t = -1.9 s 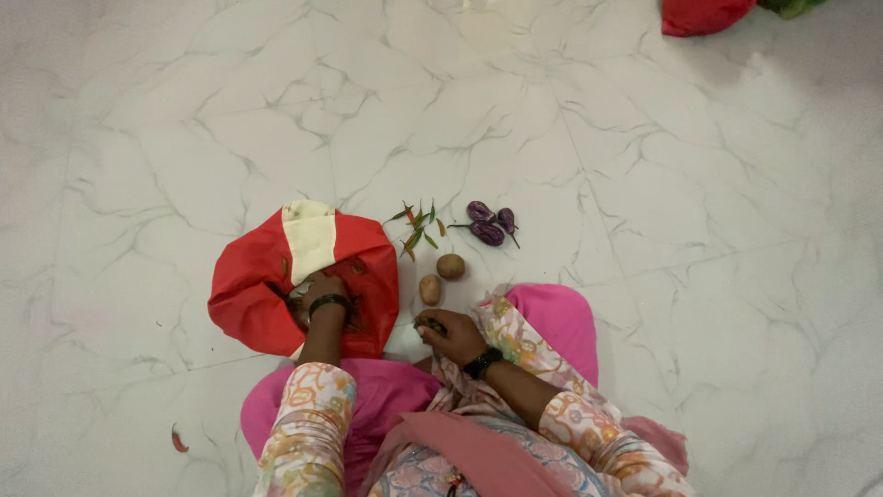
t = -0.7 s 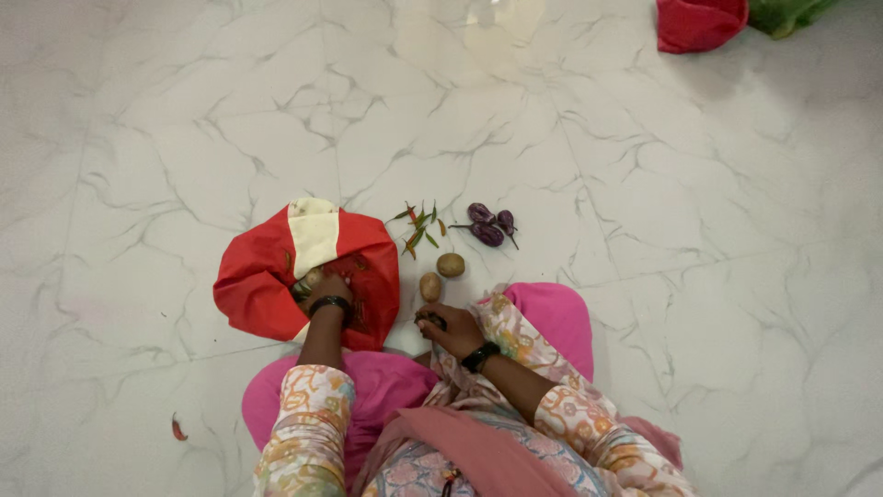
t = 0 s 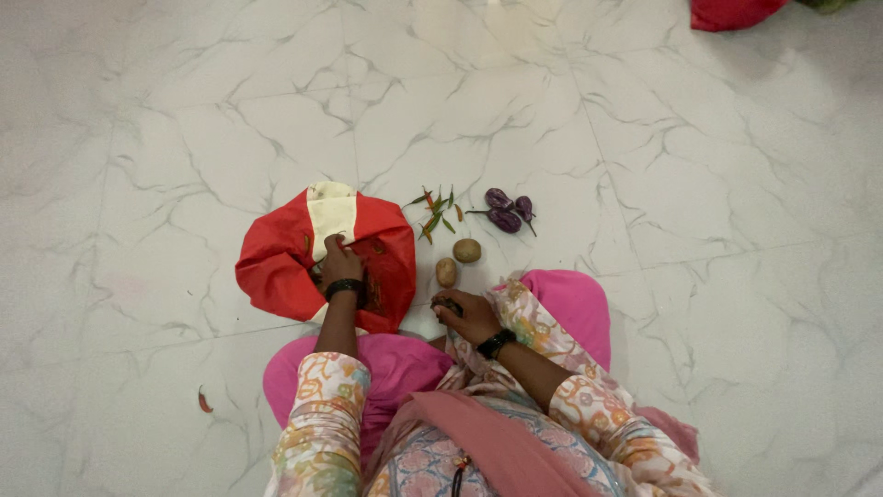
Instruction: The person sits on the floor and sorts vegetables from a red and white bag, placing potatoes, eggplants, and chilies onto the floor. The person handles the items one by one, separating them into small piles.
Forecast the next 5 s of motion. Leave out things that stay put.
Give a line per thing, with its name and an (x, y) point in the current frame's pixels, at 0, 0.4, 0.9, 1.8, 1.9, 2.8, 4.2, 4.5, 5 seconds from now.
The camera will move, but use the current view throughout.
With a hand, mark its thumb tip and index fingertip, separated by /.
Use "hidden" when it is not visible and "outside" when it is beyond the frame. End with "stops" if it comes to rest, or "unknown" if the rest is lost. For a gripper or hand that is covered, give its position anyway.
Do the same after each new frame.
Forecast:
bunch of green chilies: (448, 305) (452, 296) (449, 284) (452, 278) (452, 283) (460, 280) (457, 286) (453, 283) (460, 283)
left hand: (345, 249)/(335, 239) (359, 242)/(365, 254) (439, 281)/(444, 279) (445, 278)/(442, 274) (446, 277)/(444, 272) (453, 283)/(450, 281) (432, 274)/(430, 275) (441, 285)/(440, 282) (446, 280)/(445, 280)
right hand: (437, 309)/(436, 300) (445, 296)/(444, 288) (451, 288)/(452, 268) (452, 285)/(455, 267) (449, 287)/(451, 272) (453, 281)/(455, 266) (453, 289)/(457, 275) stops

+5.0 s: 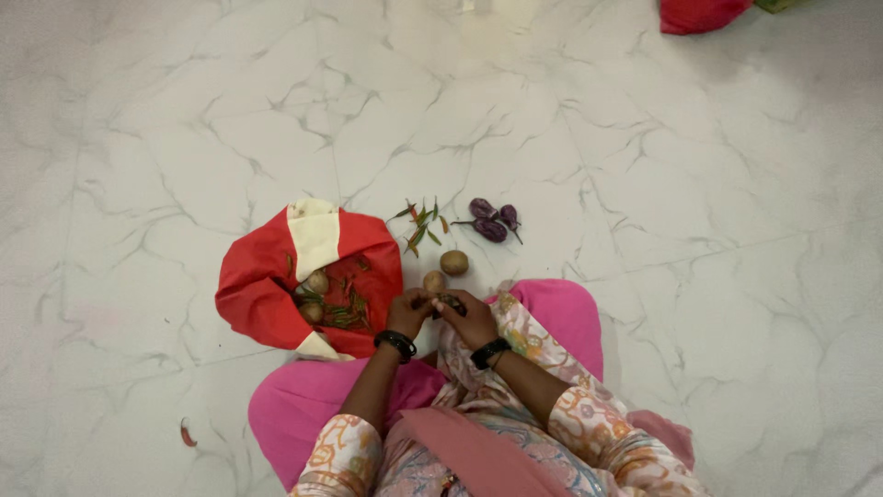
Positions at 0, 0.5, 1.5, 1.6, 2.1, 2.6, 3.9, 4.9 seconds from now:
red chili: hidden hidden hidden hidden (433, 314) (435, 306) (399, 248) (427, 221)
left hand: (436, 299)/(434, 299) (439, 302)/(435, 299) (440, 306)/(438, 304) (439, 306)/(437, 304) (385, 284)/(384, 286) (425, 299)/(427, 303) (403, 250)/(390, 238) (368, 312)/(344, 273)

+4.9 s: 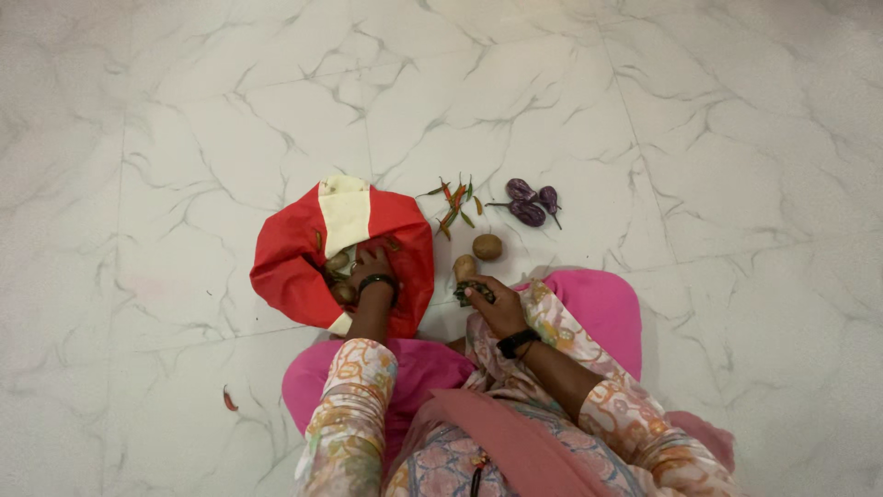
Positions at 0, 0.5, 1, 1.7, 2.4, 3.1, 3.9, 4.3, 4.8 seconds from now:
bunch of green chilies: (473, 290) (469, 290) (467, 289) (479, 270) (463, 280) (472, 279) stops
left hand: (402, 286)/(378, 247) (394, 274)/(388, 263) (373, 250)/(367, 253) (442, 277)/(445, 267) (445, 275)/(451, 265) (458, 279)/(458, 272) (456, 279)/(453, 279) stops
right hand: (467, 291)/(467, 280) (464, 292)/(467, 279) (461, 291)/(465, 278) (479, 269)/(479, 260) (469, 277)/(468, 262) (471, 278)/(470, 263) (467, 286)/(470, 272) (468, 286)/(465, 267) (466, 290)/(464, 269)

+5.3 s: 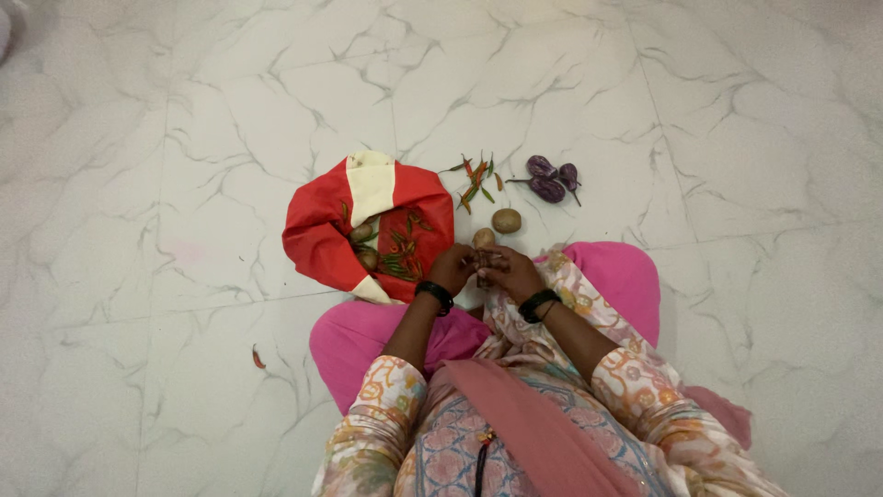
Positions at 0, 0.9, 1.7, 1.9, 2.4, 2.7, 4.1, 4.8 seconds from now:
bunch of green chilies: (487, 261) (489, 261) (472, 291) (473, 294) (471, 296) (471, 297) (474, 285) (496, 255)
green chili: (476, 257) (477, 257) (454, 215) (470, 199) stops
left hand: (477, 266)/(474, 259) (473, 261)/(470, 259) (455, 212)/(449, 221) (442, 194)/(438, 192) (414, 247)/(379, 227) (417, 250)/(399, 242) (394, 234)/(380, 234) (443, 240)/(443, 240)
right hand: (483, 272)/(480, 249) (483, 270)/(482, 255) (468, 303)/(465, 285) (468, 306)/(465, 286) (468, 307)/(465, 289) (467, 308)/(463, 289) (471, 296)/(468, 280) (492, 261)/(496, 245)

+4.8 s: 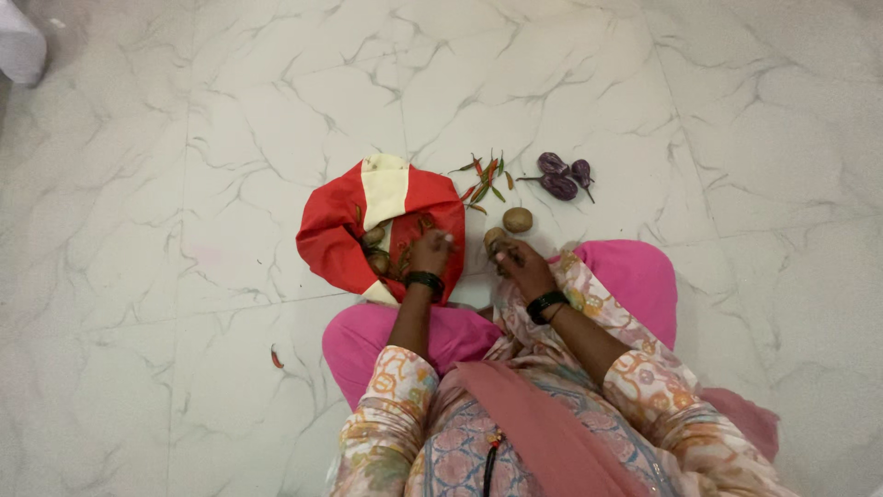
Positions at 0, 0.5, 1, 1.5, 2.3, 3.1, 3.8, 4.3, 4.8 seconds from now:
bunch of green chilies: (504, 251) (502, 266) (509, 261) (506, 263) (493, 263) (515, 245) (512, 248) (483, 267) (490, 269)
red chili: hidden hidden (488, 261) (469, 249) (473, 252) (474, 246) (478, 250) (470, 245) (483, 255)
left hand: (451, 237)/(450, 237) (487, 260)/(485, 261) (493, 267)/(492, 263) (473, 255)/(473, 250) (483, 256)/(481, 252) (467, 240)/(462, 240) (481, 246)/(474, 247) (476, 251)/(477, 244) (485, 257)/(484, 251)
right hand: (499, 258)/(504, 242) (491, 271)/(494, 255) (502, 257)/(504, 252) (509, 252)/(505, 245) (485, 269)/(485, 248) (500, 262)/(520, 225) (537, 232)/(518, 230) (492, 269)/(486, 247) (493, 266)/(493, 251)

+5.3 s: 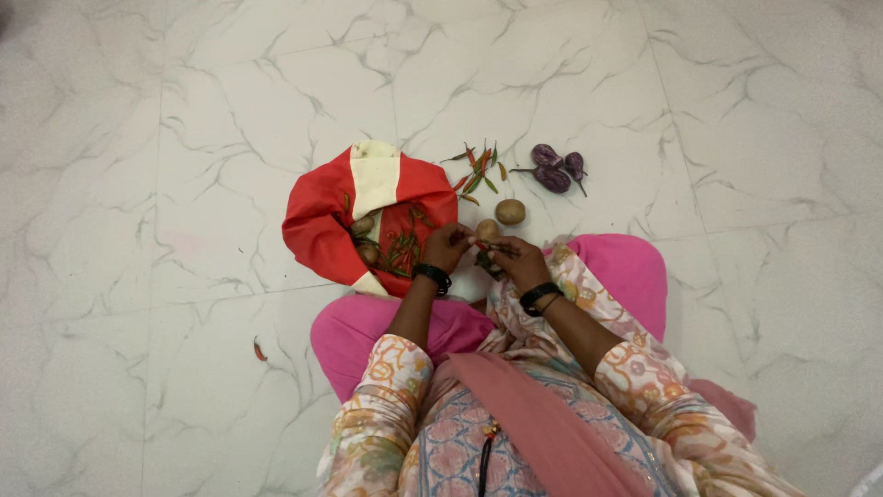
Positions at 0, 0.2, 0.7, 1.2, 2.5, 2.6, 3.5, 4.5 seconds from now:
red chili: (477, 242) (481, 247) (479, 242) (485, 247) (470, 166) stops
left hand: (473, 241)/(471, 237) (483, 251)/(482, 244) (479, 248)/(480, 241) (483, 246)/(483, 242) (429, 204)/(423, 206) (414, 226)/(400, 213) (421, 248)/(407, 240) (379, 215)/(372, 215)
right hand: (492, 254)/(492, 242) (494, 253)/(493, 241) (489, 260)/(489, 235) (493, 251)/(491, 241) (480, 267)/(481, 257) (483, 266)/(484, 256) (480, 263)/(484, 250) (478, 259)/(480, 246)

